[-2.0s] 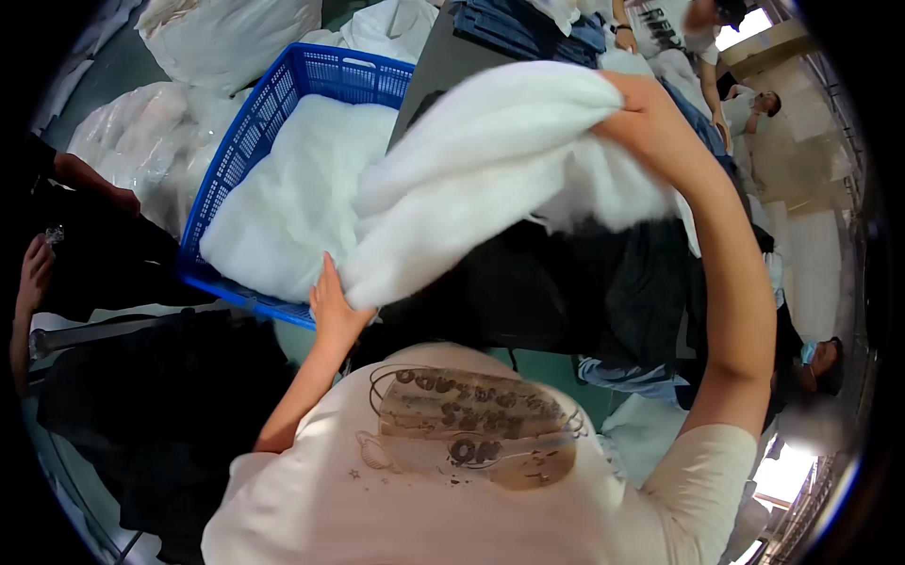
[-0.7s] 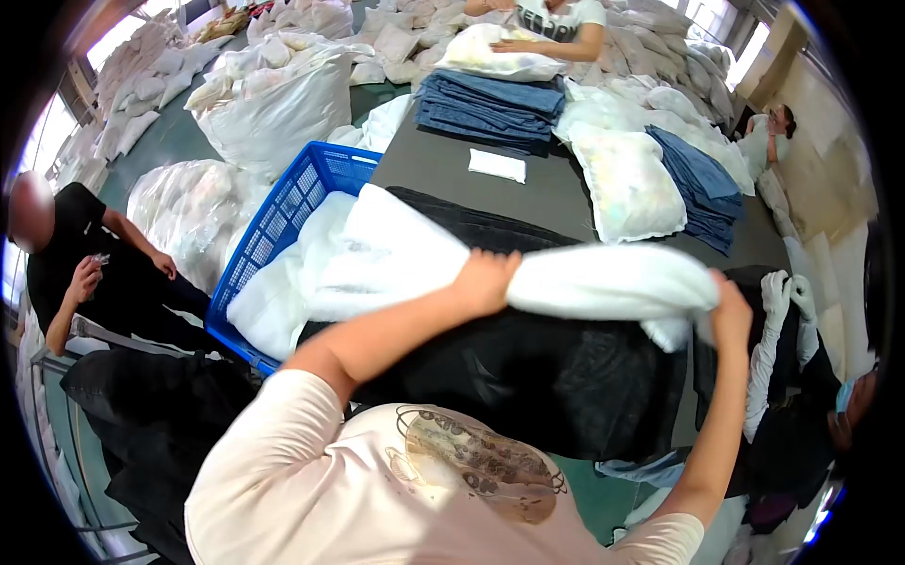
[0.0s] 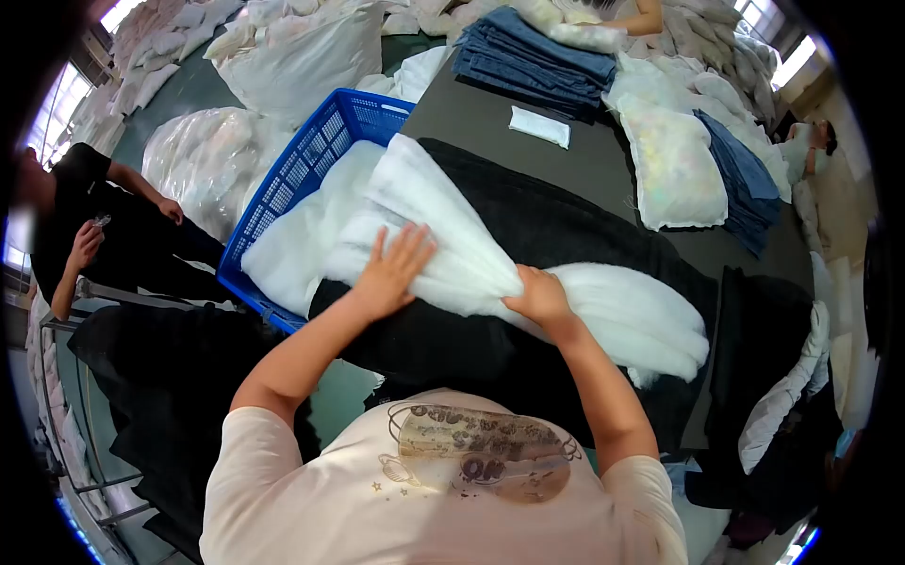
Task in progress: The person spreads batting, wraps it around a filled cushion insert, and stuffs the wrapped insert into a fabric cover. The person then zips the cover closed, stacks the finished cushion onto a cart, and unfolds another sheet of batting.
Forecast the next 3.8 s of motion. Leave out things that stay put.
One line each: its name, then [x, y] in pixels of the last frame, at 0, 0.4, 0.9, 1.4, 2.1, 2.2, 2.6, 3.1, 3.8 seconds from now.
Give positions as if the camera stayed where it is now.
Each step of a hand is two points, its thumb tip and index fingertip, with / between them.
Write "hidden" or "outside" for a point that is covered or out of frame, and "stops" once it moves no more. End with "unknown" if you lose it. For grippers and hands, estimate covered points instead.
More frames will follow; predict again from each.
white batting sheet: [580, 311] [621, 326] [567, 327] [583, 340] [646, 496] [629, 505] [537, 460] [569, 515] [659, 439]
long white batting supply: [311, 240] [327, 225] [338, 213] [351, 222] [326, 223] [304, 223] [314, 220] [331, 236] [331, 236]
black fabric cushion cover: [502, 339] [502, 339] [502, 339] [502, 339] [502, 339] [502, 339] [502, 339] [502, 339] [579, 303]
left hand: [415, 298]/[437, 243] [451, 243]/[457, 226] [412, 236]/[410, 232] [428, 255]/[424, 247] [402, 248]/[398, 240] [356, 252]/[352, 243] [316, 369]/[320, 357] [457, 314]/[463, 307] [577, 349]/[603, 342]
right hand: [505, 301]/[514, 265] [554, 314]/[552, 293] [421, 270]/[437, 223] [426, 280]/[428, 290] [544, 485]/[543, 481] [528, 460]/[526, 455] [539, 423]/[534, 419] [642, 454]/[633, 452] [679, 390]/[678, 378]

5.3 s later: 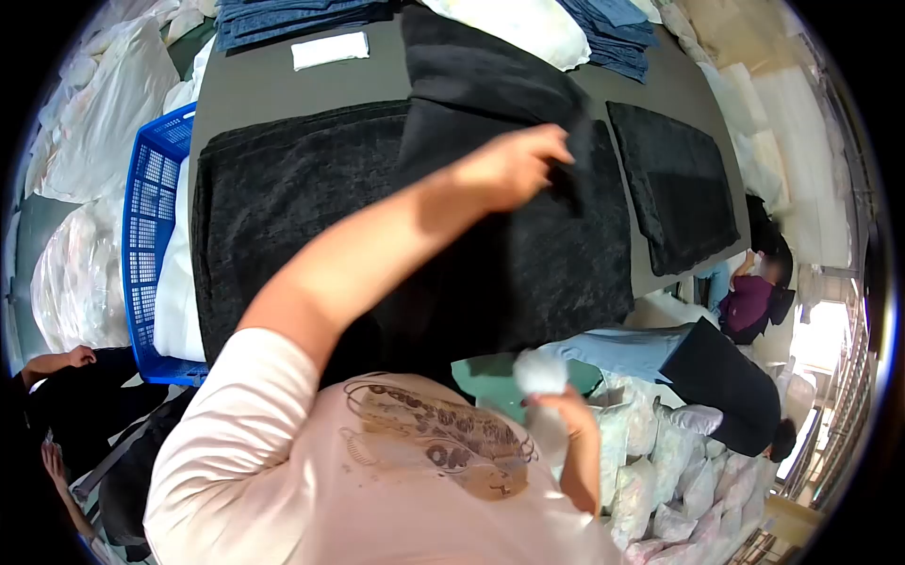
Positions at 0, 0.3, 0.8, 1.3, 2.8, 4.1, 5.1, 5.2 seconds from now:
white batting sheet: [544, 424] [560, 427] [585, 366] [600, 371] [429, 198] [373, 245] [354, 233] [353, 239]
black fabric cushion cover: [467, 198] [539, 202] [545, 216] stops
left hand: [563, 171]/[569, 158] [628, 335]/[628, 337] [344, 247]/[334, 211] [304, 275]/[290, 236] [337, 268]/[322, 235] [284, 285]/[275, 278] [263, 293]/[266, 288] [227, 284]/[243, 271]
right hand: [537, 397]/[531, 382] [552, 438]/[549, 419] [619, 273]/[616, 268] [629, 308]/[635, 299] [381, 294]/[379, 267] [449, 279]/[441, 263] [432, 254]/[433, 221] [459, 223]/[456, 211]

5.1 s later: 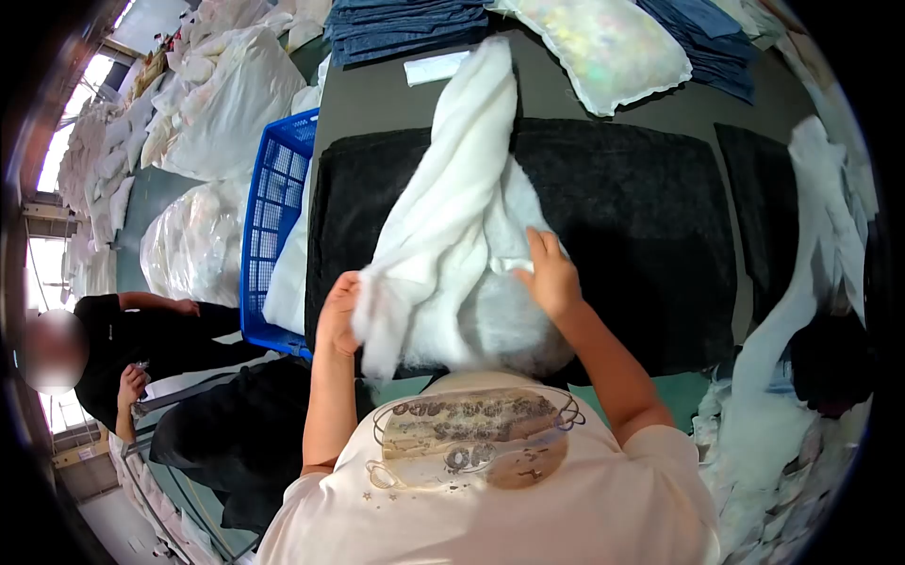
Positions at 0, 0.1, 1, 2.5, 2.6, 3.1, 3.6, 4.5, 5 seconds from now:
white batting sheet: [452, 240] [451, 245] [503, 255] [394, 255] [392, 256] [417, 249] [445, 248] [548, 250] [530, 230]
left hand: [362, 280]/[366, 277] [332, 267]/[349, 259] [328, 327]/[328, 325] [303, 308]/[287, 290] [303, 294]/[283, 278] [312, 326]/[314, 310] [293, 319]/[285, 298] [378, 293]/[379, 271] [348, 160]/[361, 136]
right hand: [526, 269]/[529, 238] [556, 242]/[554, 230] [480, 147]/[470, 159] [325, 171]/[315, 176] [323, 165]/[316, 171] [327, 161]/[318, 154] [546, 284]/[540, 263] [737, 315]/[742, 295] [669, 106]/[660, 76]

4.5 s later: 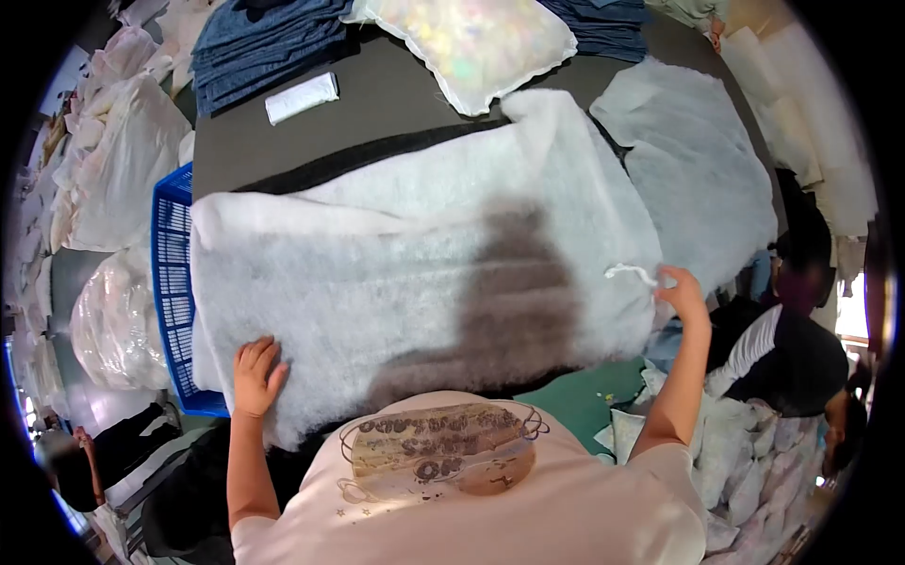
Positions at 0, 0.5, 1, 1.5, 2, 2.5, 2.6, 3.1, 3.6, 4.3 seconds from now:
white batting sheet: [438, 275] [418, 255] [421, 253] [419, 252] [393, 230] [389, 245] [393, 243] [432, 251] stops
left hand: [279, 362]/[273, 340] [220, 225]/[228, 196] [209, 177]/[211, 169] [228, 181]/[213, 161] [271, 204]/[259, 176] [258, 209]/[244, 192] [264, 203]/[245, 189] [332, 365]/[324, 337] [330, 369]/[325, 347] [324, 344]/[323, 326]
right hand: [661, 290]/[663, 269] [554, 88]/[541, 58] [592, 76]/[589, 78] [514, 158]/[502, 148] [414, 132]/[414, 111] [456, 158]/[453, 157] [487, 133]/[491, 115] [583, 230]/[596, 203] unknown

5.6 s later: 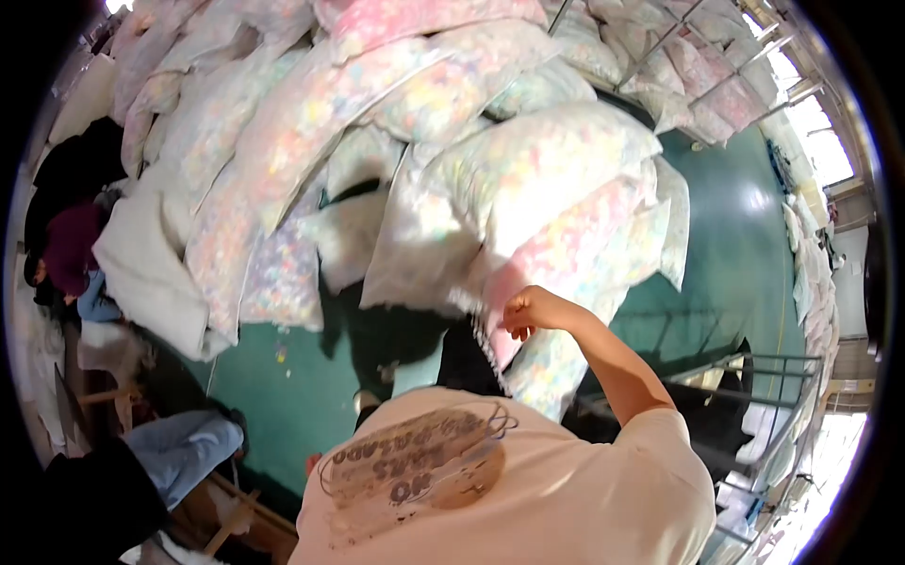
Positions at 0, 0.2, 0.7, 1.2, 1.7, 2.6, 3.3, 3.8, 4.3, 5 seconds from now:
long cushion insert with multicolored filling: [544, 169] [544, 169] [478, 208] [471, 229] outside outside outside outside outside outside
left hand: [325, 447]/[324, 448] [380, 381]/[379, 383] [462, 360]/[452, 362] [454, 423]/[445, 422] outside outside unknown
right hand: [501, 325]/[513, 331] [542, 177]/[547, 181] [551, 153]/[547, 152] [492, 220]/[507, 219] outside unknown

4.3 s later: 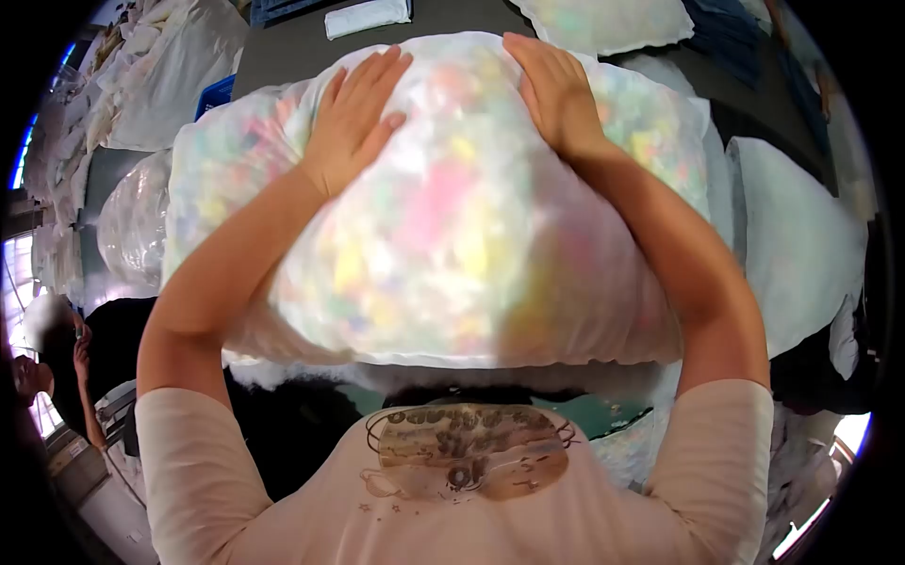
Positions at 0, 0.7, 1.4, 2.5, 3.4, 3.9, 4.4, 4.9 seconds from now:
long cushion insert with multicolored filling: [445, 212] [383, 255] [361, 230] [441, 202] [441, 202] [394, 235] [330, 235] [320, 209]
left hand: [401, 115]/[407, 61] [170, 169]/[177, 130] [223, 193]/[202, 159] [260, 266]/[249, 211] [373, 112]/[360, 72] [263, 233]/[254, 196] [177, 344]/[163, 320] [206, 341]/[220, 336]
right hand: [529, 74]/[512, 44] [579, 84]/[548, 38] [362, 163]/[360, 92] unknown

